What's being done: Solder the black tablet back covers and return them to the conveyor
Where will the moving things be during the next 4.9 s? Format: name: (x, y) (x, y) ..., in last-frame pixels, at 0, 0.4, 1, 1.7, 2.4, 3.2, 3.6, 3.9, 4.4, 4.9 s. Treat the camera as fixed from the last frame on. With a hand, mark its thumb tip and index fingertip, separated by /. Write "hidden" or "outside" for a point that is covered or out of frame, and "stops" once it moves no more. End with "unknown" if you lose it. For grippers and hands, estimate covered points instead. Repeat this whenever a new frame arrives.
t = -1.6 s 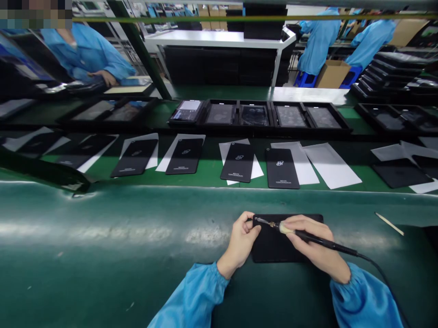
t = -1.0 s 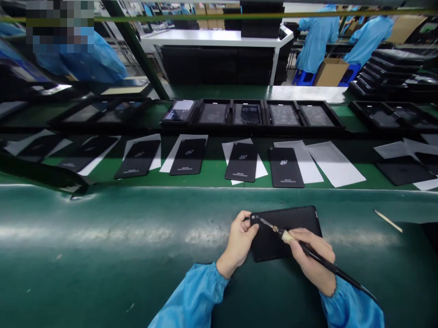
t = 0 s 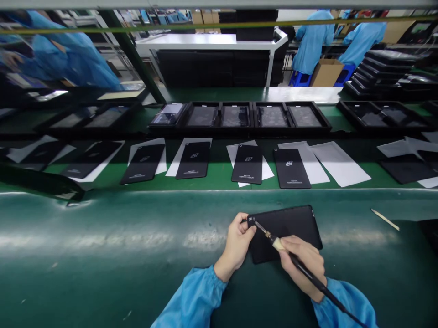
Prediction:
soldering iron: (296, 261) (298, 223) (368, 157) (322, 171) (321, 216) (298, 244) (294, 244) (294, 242) (297, 234) (296, 233)
black tablet back cover: (285, 234) (284, 235) (347, 165) (358, 168) stops
black tablet back cover: (291, 169) (291, 169) (291, 169) (314, 153) (279, 236) (274, 235) (274, 235) (274, 235) stops
left hand: (261, 226)/(252, 222) (264, 225)/(257, 221) (264, 224)/(262, 222) (260, 226)/(259, 224) (251, 218)/(250, 210) (256, 224)/(250, 220) stops
right hand: (286, 249)/(283, 245) (290, 214)/(281, 208) (360, 158)/(351, 151) (316, 170)/(316, 163) (306, 206)/(300, 204) (282, 241)/(276, 237) (279, 240)/(271, 237) (278, 238)/(270, 236) (279, 231)/(274, 230) (278, 229)/(273, 229)

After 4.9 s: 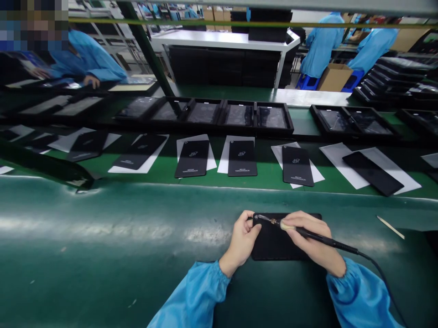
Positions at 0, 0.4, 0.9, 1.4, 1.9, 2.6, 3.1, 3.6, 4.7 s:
soldering iron: (307, 233) (307, 234) (308, 238) (308, 252) (301, 258) (361, 206) (362, 171) (319, 177) (339, 220)
black tablet back cover: (287, 237) (288, 236) (289, 236) (291, 233) (293, 232) (348, 196) (372, 161) (391, 173) (391, 173)
black tablet back cover: (298, 166) (298, 166) (298, 166) (298, 166) (298, 166) (298, 166) (298, 166) (362, 153) (318, 295)
left hand: (265, 224)/(258, 220) (265, 225)/(258, 220) (265, 224)/(257, 220) (266, 224)/(257, 219) (266, 223)/(257, 219) (272, 221)/(266, 215) (270, 220)/(265, 216) (269, 221)/(265, 217) (260, 219)/(257, 216)
right hand: (288, 229)/(283, 228) (288, 229)/(283, 228) (290, 232)/(287, 230) (290, 238)/(286, 236) (287, 244)/(286, 240) (355, 190)/(345, 187) (353, 164)/(358, 161) (309, 176)/(316, 170) (320, 211)/(316, 202)

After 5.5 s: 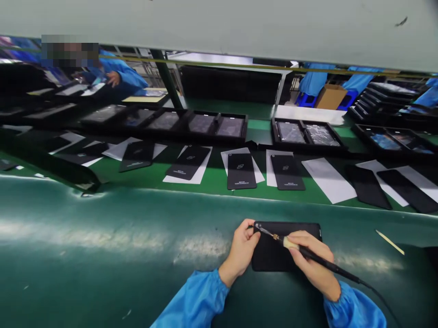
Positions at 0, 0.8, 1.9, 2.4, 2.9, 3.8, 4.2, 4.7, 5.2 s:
soldering iron: (308, 252) (305, 253) (309, 245) (306, 245) (309, 260) (322, 242) (342, 219) (376, 182) (334, 187)
black tablet back cover: (287, 246) (287, 245) (288, 245) (289, 245) (288, 242) (288, 241) (317, 216) (362, 175) (374, 181)
black tablet back cover: (287, 172) (287, 172) (287, 172) (287, 172) (287, 172) (287, 172) (287, 172) (287, 172) (345, 166)
right hand: (292, 247)/(288, 242) (289, 247)/(283, 244) (291, 240)/(287, 238) (288, 240)/(285, 239) (290, 245)/(286, 245) (303, 231)/(299, 222) (336, 208)/(327, 208) (366, 172)/(371, 170) (323, 188)/(328, 183)

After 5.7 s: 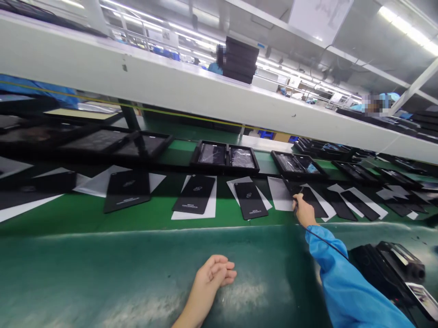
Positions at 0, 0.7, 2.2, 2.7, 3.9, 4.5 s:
soldering iron: (297, 204) (301, 227) (266, 288) (268, 281) (266, 269) (265, 273)
black tablet back cover: (292, 193) (228, 274) (245, 276) stops
left hand: (228, 264)/(227, 264) (215, 260)/(216, 251) (228, 268)/(220, 264) stops
right hand: (295, 204)/(294, 199) (290, 222)/(289, 220) (251, 283)/(243, 282) (252, 279)/(246, 278) (250, 269)/(245, 268) (249, 271)/(244, 271)

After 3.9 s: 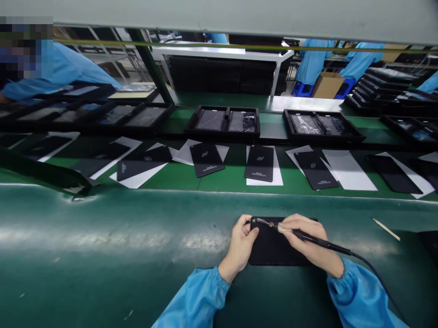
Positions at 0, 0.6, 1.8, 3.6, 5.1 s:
soldering iron: (303, 236) (302, 239) (304, 256) hidden (332, 181)
black tablet back cover: (316, 169) (316, 169) (316, 169) (316, 169) (320, 159)
left hand: (263, 228)/(256, 224) (263, 227)/(256, 223) (262, 227)/(254, 223) (268, 221)/(262, 217) (266, 228)/(261, 223)
right hand: (285, 232)/(279, 231) (283, 234)/(279, 233) (286, 242)/(281, 240) unknown

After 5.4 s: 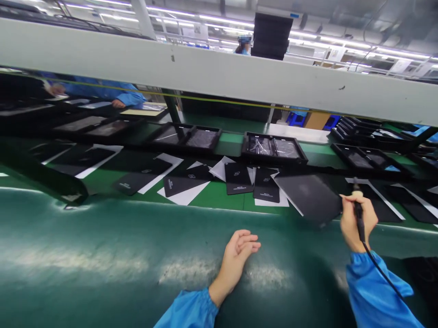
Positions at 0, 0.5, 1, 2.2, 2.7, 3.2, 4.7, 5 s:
soldering iron: (359, 213) (322, 246) (299, 263) (295, 255) (296, 256) (292, 257) (309, 269) (301, 246)
black tablet back cover: (309, 198) (274, 256) (276, 259) (277, 260) (278, 261) (278, 260) (276, 257) (273, 259)
right hand: (344, 200)/(343, 200) (306, 233)/(301, 223) (282, 258)/(277, 254) (278, 251)/(273, 248) (278, 250)/(274, 249) (276, 252)/(272, 250) (291, 255)/(289, 243) (290, 235)/(283, 228)

